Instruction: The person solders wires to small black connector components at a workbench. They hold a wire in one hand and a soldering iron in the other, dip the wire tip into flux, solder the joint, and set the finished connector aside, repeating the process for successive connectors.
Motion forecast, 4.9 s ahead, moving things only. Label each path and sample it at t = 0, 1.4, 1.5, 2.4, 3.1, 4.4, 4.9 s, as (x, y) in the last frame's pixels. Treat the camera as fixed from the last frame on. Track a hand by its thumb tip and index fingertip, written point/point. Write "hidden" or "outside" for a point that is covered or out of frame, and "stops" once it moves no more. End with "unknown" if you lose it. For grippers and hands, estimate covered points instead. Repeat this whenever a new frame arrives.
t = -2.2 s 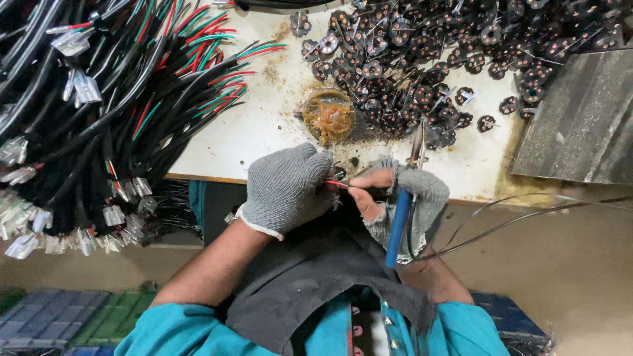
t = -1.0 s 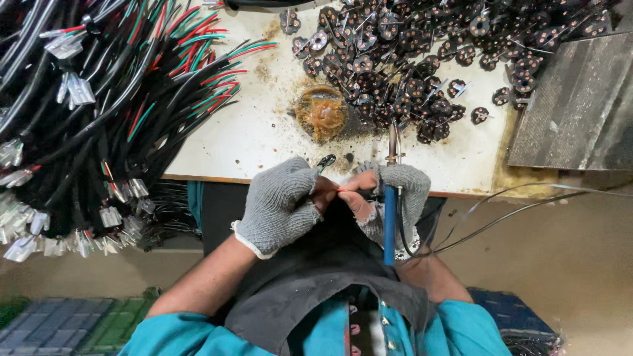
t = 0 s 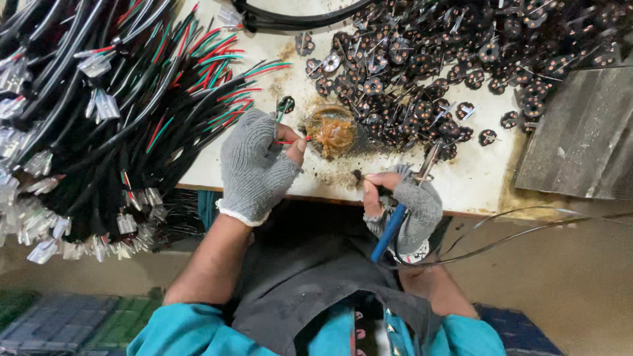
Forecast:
blue-handled soldering iron: (404, 206) (397, 217) (396, 215) (370, 199) (370, 203) (368, 237) (367, 231)
black cable with coloured wires: (279, 142) (321, 215) (323, 213) (315, 195) (321, 188) (328, 190) (327, 188)
small round black connector: (287, 104) (367, 201) (367, 201) (338, 183) stops
left hand: (302, 144)/(289, 143) (338, 234)/(332, 228) (338, 234)/(333, 225) (327, 201)/(321, 194) (331, 185)/(321, 181) (332, 192)/(325, 187) (337, 184)/(327, 182)
right hand: (369, 183)/(384, 186) (350, 211)/(362, 189) (351, 200)/(362, 191) (344, 190)/(345, 181) (345, 190)/(348, 182) (352, 219)/(361, 236) (352, 226)/(358, 225)

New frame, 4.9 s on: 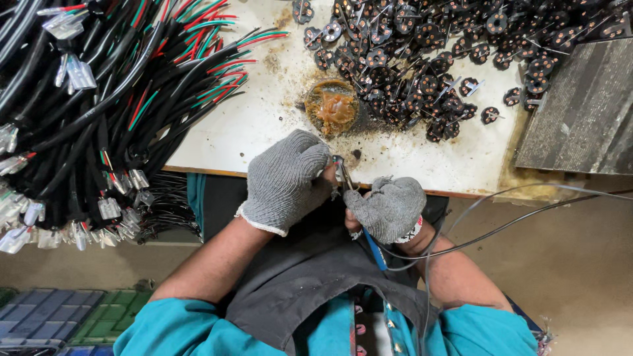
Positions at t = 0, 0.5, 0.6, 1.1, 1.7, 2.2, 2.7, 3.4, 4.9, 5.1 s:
blue-handled soldering iron: (362, 216) (367, 219) (364, 218) (365, 219) (412, 196) (420, 171) (423, 203) (370, 183) (365, 194) (364, 192)
small round black connector: hidden hidden hidden hidden hidden hidden (375, 168) (364, 150) stops
right hand: (347, 211)/(353, 210) (354, 212)/(356, 210) (348, 209)/(355, 219) (349, 209)/(356, 217) (385, 192)/(391, 173) (394, 145)/(397, 142) (391, 172)/(397, 162) (357, 170)/(356, 166) (341, 177)/(339, 158) (348, 177)/(339, 158)

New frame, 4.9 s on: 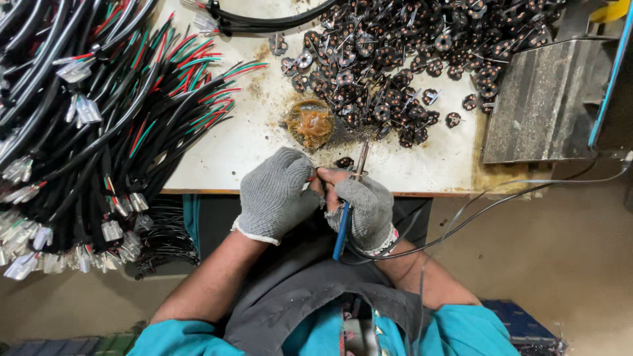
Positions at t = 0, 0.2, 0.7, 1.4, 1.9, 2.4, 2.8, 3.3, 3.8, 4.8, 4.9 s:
blue-handled soldering iron: (349, 203) (348, 200) (393, 194) (365, 185) (367, 184) (369, 183) (369, 184) (366, 185) (368, 182) (368, 226) (365, 227)
black cable with coloured wires: (309, 183) (308, 182) (282, 167) hidden hidden hidden hidden hidden hidden hidden hidden
black cable with coloured wires: hidden hidden hidden hidden hidden hidden (136, 122) outside outside (184, 158) (190, 163)
left hand: (313, 178)/(307, 175) (309, 183)/(305, 173) (268, 172)/(253, 165) (179, 173)/(151, 159) (170, 164)/(146, 153) (176, 168)/(156, 158) (172, 148)/(151, 128) (53, 164)/(44, 164) outside (241, 183)/(246, 176) (257, 185)/(255, 179)
right hand: (326, 189)/(322, 171) (332, 188)/(322, 171) (369, 172)/(362, 165) (349, 175)/(348, 167) (344, 169)/(348, 155) (343, 166)/(347, 151) (342, 166)/(347, 154) (342, 169)/(346, 158) (340, 167)/(344, 153) (328, 219)/(344, 212) (325, 217)/(334, 213)

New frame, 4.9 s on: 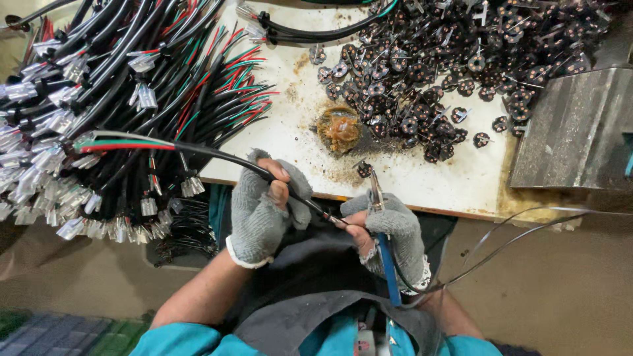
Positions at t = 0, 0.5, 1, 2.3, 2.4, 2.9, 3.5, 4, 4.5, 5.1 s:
blue-handled soldering iron: (384, 237) (380, 235) (382, 235) (382, 236) (384, 238) (392, 242) (436, 241) (401, 239) (404, 263) (407, 205)
black cable with coloured wires: (228, 157) (260, 169) (243, 157) (256, 161) (247, 161) (255, 168) (311, 234) (327, 233) (325, 212) (321, 201)
left hand: (284, 184)/(283, 179) (316, 201)/(314, 199) (299, 195)/(303, 188) (310, 204)/(320, 203) (305, 201)/(313, 199) (310, 207)/(312, 204) (293, 252)/(288, 250) (319, 259)/(324, 230) (339, 223)/(344, 201) (340, 203)/(338, 203)
right hand: (345, 223)/(355, 220) (348, 220)/(350, 216) (348, 227)/(345, 218) (351, 230)/(365, 225) (352, 233)/(373, 223) (354, 235)/(381, 228) (384, 228)/(387, 213) (362, 245)/(363, 231) (360, 246)/(363, 237) (368, 210)/(382, 197)

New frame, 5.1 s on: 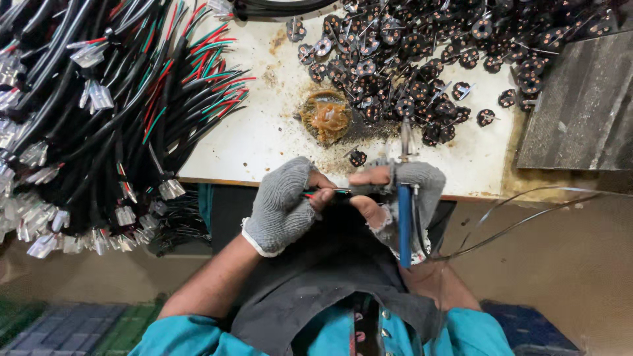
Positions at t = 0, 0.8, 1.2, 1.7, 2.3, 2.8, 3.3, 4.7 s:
blue-handled soldering iron: (405, 193) (405, 197) (404, 196) (402, 203) (394, 190) (391, 181) (381, 186) (394, 231)
small round black connector: (357, 158) (357, 158) (357, 158) (357, 158) (356, 161) (355, 157) (347, 166) (347, 168)
black cable with coloured wires: (312, 193) (320, 196) (317, 194) (304, 211) (275, 132) (278, 125) (306, 178) (327, 182)
left hand: (332, 193)/(330, 193) (332, 202)/(331, 196) (332, 202)/(330, 196) (323, 190)/(315, 190) (300, 132)/(287, 131) (300, 128)/(287, 127) (325, 180)/(316, 179) (334, 193)/(329, 175)
right hand: (363, 201)/(377, 185) (361, 193)/(375, 181) (354, 192)/(364, 188) (356, 195)/(366, 194) (361, 170)/(372, 166) (357, 174)/(370, 162) (341, 180)/(359, 171) (368, 223)/(372, 199)

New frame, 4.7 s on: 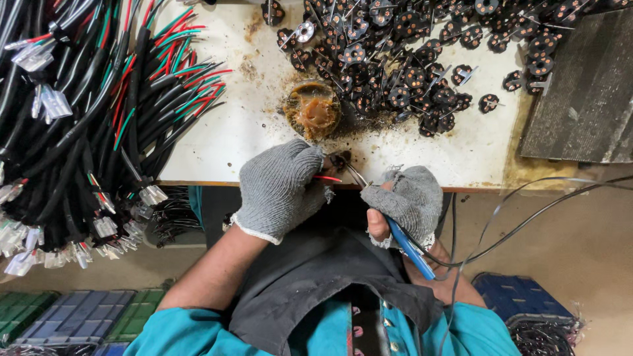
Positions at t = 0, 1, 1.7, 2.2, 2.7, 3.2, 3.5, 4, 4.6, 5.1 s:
blue-handled soldering iron: (391, 223) (375, 222) (378, 219) (382, 223) (375, 221) (376, 221) (382, 222) (387, 206) (401, 179) (385, 175)
right hand: (363, 216)/(367, 190) (361, 199)/(369, 210) (361, 208)/(361, 202) (366, 214)/(361, 201) (358, 207)/(370, 215) (357, 201)/(373, 218) (366, 213)/(364, 200) (365, 196)/(365, 181) (365, 174)/(368, 166) (352, 164)/(358, 159)

